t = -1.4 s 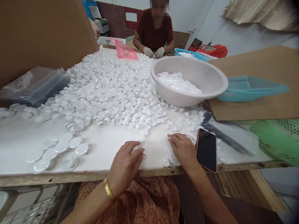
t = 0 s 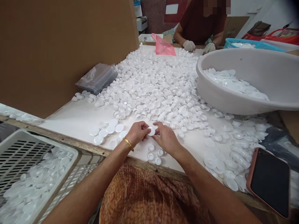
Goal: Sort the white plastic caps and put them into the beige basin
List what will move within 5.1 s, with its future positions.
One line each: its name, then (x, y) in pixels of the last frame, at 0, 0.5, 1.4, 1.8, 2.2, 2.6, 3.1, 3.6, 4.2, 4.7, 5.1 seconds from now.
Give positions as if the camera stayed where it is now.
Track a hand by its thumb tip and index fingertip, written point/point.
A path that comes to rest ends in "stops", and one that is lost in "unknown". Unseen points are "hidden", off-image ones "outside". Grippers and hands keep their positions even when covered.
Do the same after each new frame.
white plastic cap: (151, 131) (151, 130) (140, 134) (135, 136) (135, 136) hidden hidden hidden hidden hidden hidden
white plastic cap: hidden hidden hidden (179, 140) (177, 141) (161, 133) (160, 132) hidden hidden hidden hidden
white plastic cap: hidden hidden hidden hidden hidden hidden hidden hidden (180, 152) (158, 149) (149, 141)
left hand: (150, 131)/(149, 130) (153, 130)/(150, 127) (158, 138)/(158, 139) (178, 138)/(179, 139) (176, 141)/(176, 139) (160, 134)/(161, 131) (162, 134)/(160, 129) (141, 130)/(138, 125) (153, 140)/(156, 139) (150, 145)/(152, 146) (146, 139)/(147, 140)
right hand: (153, 135)/(153, 126) (153, 138)/(148, 132) (220, 138)/(218, 139) (183, 144)/(177, 140) (178, 146)/(179, 143) (165, 135)/(164, 131) (165, 140)/(160, 137) (210, 152)/(208, 145) (186, 150)/(186, 151) (156, 152)/(157, 145) (149, 143)/(152, 139)

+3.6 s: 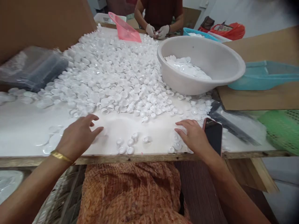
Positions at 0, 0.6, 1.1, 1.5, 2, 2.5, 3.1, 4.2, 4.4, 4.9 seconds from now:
white plastic cap: hidden (144, 137) (127, 141) (118, 136) (123, 129) (123, 130) (119, 128) (92, 138) stops
white plastic cap: hidden hidden hidden hidden hidden hidden hidden (142, 126) (140, 123) (125, 121)
left hand: (106, 126)/(102, 121) (120, 134)/(124, 132) (117, 139)/(120, 140) (113, 135)/(116, 135) (120, 137)/(123, 133) (120, 138)/(125, 133) (120, 140)/(122, 135) (135, 128)/(137, 125) (139, 121)/(139, 117) (126, 121)/(125, 119)
right hand: (173, 131)/(172, 126) (152, 135)/(153, 135) (126, 144)/(126, 137) (118, 138)/(122, 133) (121, 131)/(127, 128) (125, 132)/(123, 126) (127, 135)/(121, 130) (148, 129)/(146, 129) (145, 126)/(142, 121) (130, 126)/(130, 122)

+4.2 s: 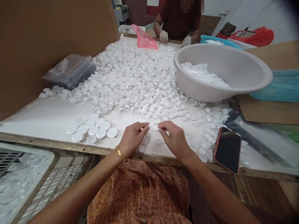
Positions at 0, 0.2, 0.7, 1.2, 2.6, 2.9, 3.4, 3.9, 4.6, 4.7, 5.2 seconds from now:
white plastic cap: (156, 126) (154, 123) (139, 120) (140, 121) hidden (120, 126) hidden hidden hidden hidden hidden
white plastic cap: hidden hidden hidden hidden hidden (189, 129) (145, 121) (141, 125) stops
left hand: (149, 127)/(151, 125) (153, 121)/(153, 118) (141, 120)/(140, 118) (141, 121)/(138, 119) (146, 123)/(146, 120) (164, 121)/(167, 120) (141, 120)/(143, 118) (141, 123)/(139, 123) (144, 125)/(140, 124) stops
right hand: (162, 129)/(160, 129) (158, 127)/(156, 122) (143, 125)/(143, 121) (143, 125)/(141, 118) (189, 139)/(186, 135) (187, 129)/(185, 129) (148, 120)/(147, 119) (141, 122)/(142, 121) stops

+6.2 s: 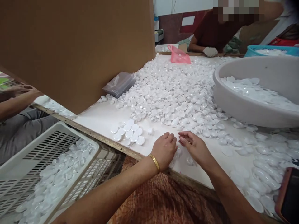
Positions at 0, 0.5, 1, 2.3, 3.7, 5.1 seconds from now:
white plastic cap: hidden hidden (237, 169) (173, 138) (173, 136) (146, 134)
left hand: (175, 146)/(175, 142) (152, 139)/(157, 134) (182, 153)/(186, 143) (176, 137)/(174, 136) (174, 137)/(171, 134) (183, 142)/(183, 142)
right hand: (181, 138)/(179, 134) (244, 157)/(238, 155) (239, 173)/(234, 167) (180, 147)/(180, 137) (178, 144)/(172, 141) (205, 162)/(203, 155)

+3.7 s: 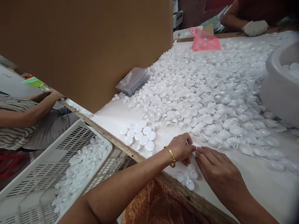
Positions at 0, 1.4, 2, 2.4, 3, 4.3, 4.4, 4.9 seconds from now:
white plastic cap: (195, 148) (159, 140) stops
white plastic cap: hidden hidden (255, 181) (203, 161) (201, 159) (166, 141) stops
white plastic cap: hidden hidden hidden hidden hidden hidden (298, 197) (225, 178)
left hand: (196, 148)/(193, 144) (212, 160)/(211, 159) (214, 157)/(211, 163) (213, 163)/(206, 156) (205, 160)/(203, 159) (204, 162)/(203, 159) (208, 165)/(207, 165) (224, 179)/(225, 175)
right hand: (204, 161)/(194, 154) (247, 196)/(243, 183) (249, 185)/(252, 188) (212, 169)/(209, 162) (204, 165)/(206, 159) (297, 187)/(285, 181) (281, 190)/(266, 180) (238, 198)/(225, 182)

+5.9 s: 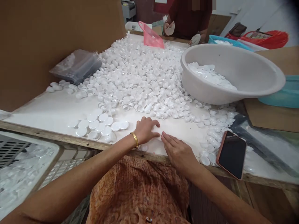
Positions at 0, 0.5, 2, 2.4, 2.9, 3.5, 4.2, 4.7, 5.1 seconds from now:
white plastic cap: (159, 136) (139, 121) (126, 120) stops
white plastic cap: hidden hidden (149, 132) (149, 133) (149, 134) (151, 134) (149, 131) (147, 133) (139, 134)
left hand: (159, 132)/(158, 127) (135, 126)/(141, 123) (145, 134)/(146, 133) (144, 133)/(146, 131) (148, 133)/(148, 133) (148, 134)/(148, 134) (153, 130)/(147, 133) (146, 132)/(146, 130) (138, 139)/(138, 137)
right hand: (167, 147)/(160, 137) (144, 128)/(138, 120) (153, 137)/(148, 133) (154, 139)/(148, 134) (152, 141)/(148, 136) (151, 137)/(150, 130) (156, 141)/(150, 132) (152, 143)/(146, 133) (142, 136)/(138, 129)

